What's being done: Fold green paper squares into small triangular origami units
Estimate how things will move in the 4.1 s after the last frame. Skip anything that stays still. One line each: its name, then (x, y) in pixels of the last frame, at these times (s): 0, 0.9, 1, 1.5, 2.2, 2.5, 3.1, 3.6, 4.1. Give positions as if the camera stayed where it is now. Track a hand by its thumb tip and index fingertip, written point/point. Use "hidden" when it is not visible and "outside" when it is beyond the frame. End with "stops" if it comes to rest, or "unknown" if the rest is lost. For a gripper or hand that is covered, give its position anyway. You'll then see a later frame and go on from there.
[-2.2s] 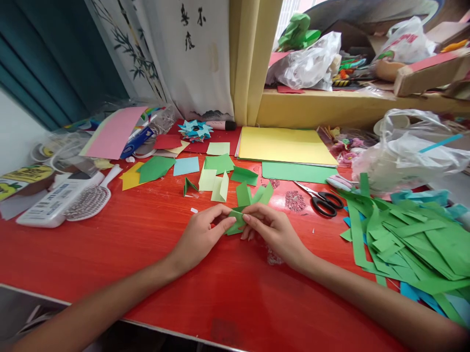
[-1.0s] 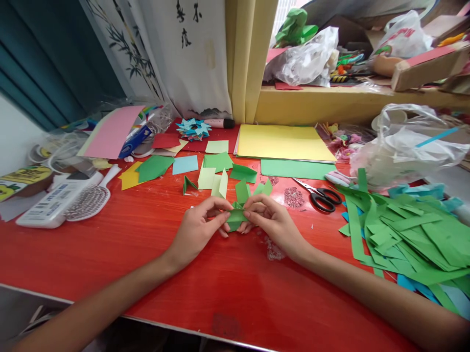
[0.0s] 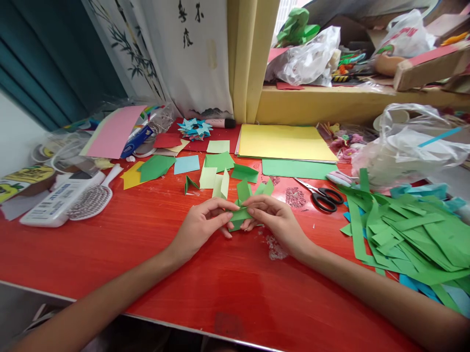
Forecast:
right hand: (250, 210)/(245, 206) (250, 212)/(245, 214) (250, 212)/(244, 214) (245, 213)/(241, 205) (242, 215)/(241, 223) (241, 217)/(243, 224) (240, 217)/(243, 224) (240, 219)/(244, 231) (242, 216)/(246, 227)

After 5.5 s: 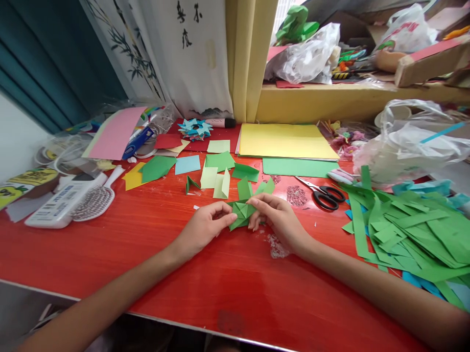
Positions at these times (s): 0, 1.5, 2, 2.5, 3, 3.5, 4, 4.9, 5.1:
left hand: (237, 215)/(233, 221) (243, 228)/(246, 212) (237, 213)/(234, 224) (234, 208)/(242, 211) (235, 214)/(242, 198) (232, 214)/(240, 198) (227, 204)/(236, 205) (227, 207)/(223, 222) (225, 204)/(226, 214)
right hand: (250, 201)/(250, 209) (247, 218)/(247, 228) (240, 222)/(240, 229) (239, 221)/(235, 226) (242, 215)/(243, 224) (246, 207)/(248, 218) stops

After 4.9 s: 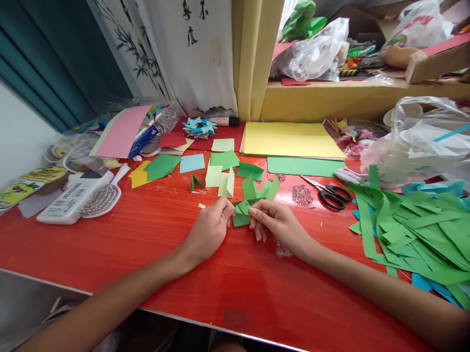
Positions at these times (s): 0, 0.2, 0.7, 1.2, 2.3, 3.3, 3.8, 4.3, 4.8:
dark green origami unit: (243, 208) (244, 206) (242, 209) hidden (246, 213) (201, 192) stops
pale green paper square: (214, 176) (214, 176) (214, 176) (214, 176) (214, 176) (211, 154) (255, 210) (253, 218) (254, 226)
left hand: (233, 205)/(229, 220) (231, 202)/(232, 213) (239, 209)/(235, 218) (244, 218)/(238, 227) (238, 213)/(234, 227) (199, 178)/(207, 163) (238, 213)/(244, 203) (236, 209)/(235, 210) (239, 223)/(247, 221)
right hand: (251, 208)/(253, 221) (252, 206)/(255, 219) (249, 213)/(251, 224) (243, 227)/(252, 237) (252, 211)/(255, 227) (251, 210)/(256, 225) (256, 208)/(251, 220) (258, 205)/(244, 193) (253, 206)/(239, 206)

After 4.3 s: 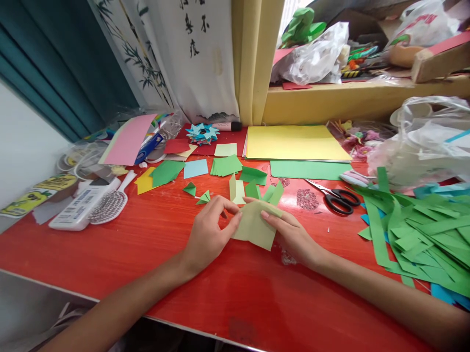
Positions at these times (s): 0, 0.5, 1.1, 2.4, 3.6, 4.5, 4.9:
pale green paper square: (256, 224) (258, 232) (258, 235) (256, 244) (259, 233) (258, 245) (253, 196)
left hand: (239, 215)/(238, 217) (243, 229)/(250, 227) (244, 234)/(253, 233) (246, 220)/(247, 212) (247, 219)/(245, 224) (247, 213)/(243, 226) (235, 201)/(235, 208)
right hand: (261, 211)/(247, 198) (257, 212)/(243, 212) (255, 216)/(248, 220) (251, 229)/(239, 212) (255, 219)/(253, 215) (260, 220)/(248, 217) (246, 238)/(245, 234)

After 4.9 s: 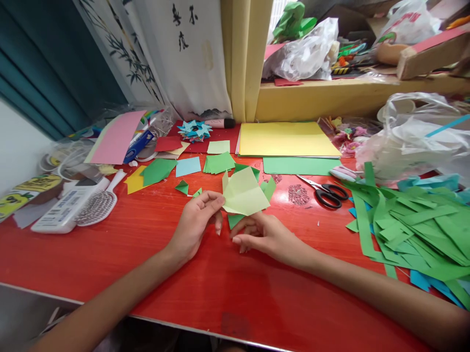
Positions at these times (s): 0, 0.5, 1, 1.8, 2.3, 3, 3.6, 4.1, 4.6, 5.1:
pale green paper square: (244, 193) (244, 195) (242, 201) (241, 203) (242, 204) (244, 205) (230, 194) (231, 209) (238, 219) (242, 230)
left hand: (226, 198)/(226, 205) (238, 213)/(227, 190) (236, 212)/(239, 212) (236, 213)/(238, 207) (236, 216)/(240, 211) (235, 211)/(238, 211) (232, 209)/(234, 202) (221, 198)/(217, 191) (225, 210)/(229, 210) (227, 222)/(236, 219)
right hand: (237, 234)/(236, 231) (249, 207)/(249, 219) (247, 212)/(244, 228) (243, 218)/(241, 233) (240, 220)/(235, 236) (238, 223)/(241, 242) (246, 209)/(248, 217) (249, 206)/(242, 207) (249, 205)/(246, 216) (248, 207)/(239, 211)

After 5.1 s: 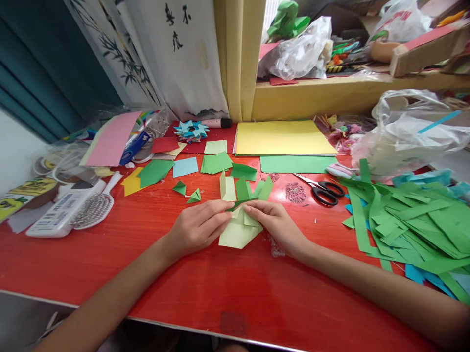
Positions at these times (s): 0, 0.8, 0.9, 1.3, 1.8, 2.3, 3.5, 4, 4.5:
pale green paper square: (239, 229) (238, 232) (240, 233) (240, 232) (240, 232) (242, 236) (241, 241) (225, 230) (231, 207)
left hand: (225, 222)/(234, 218) (229, 230)/(243, 224) (229, 230)/(242, 225) (231, 231)/(241, 226) (230, 229)/(238, 227) (233, 231)/(239, 229) (242, 222)/(231, 229) (228, 205)/(226, 210) (231, 208)/(232, 198)
right hand: (246, 206)/(236, 210) (243, 211)/(234, 214) (243, 211)/(235, 212) (243, 208)/(244, 213) (243, 210)/(243, 213) (242, 211)/(246, 217) (242, 214)/(252, 223) (239, 219)/(248, 227) (241, 215)/(237, 212)

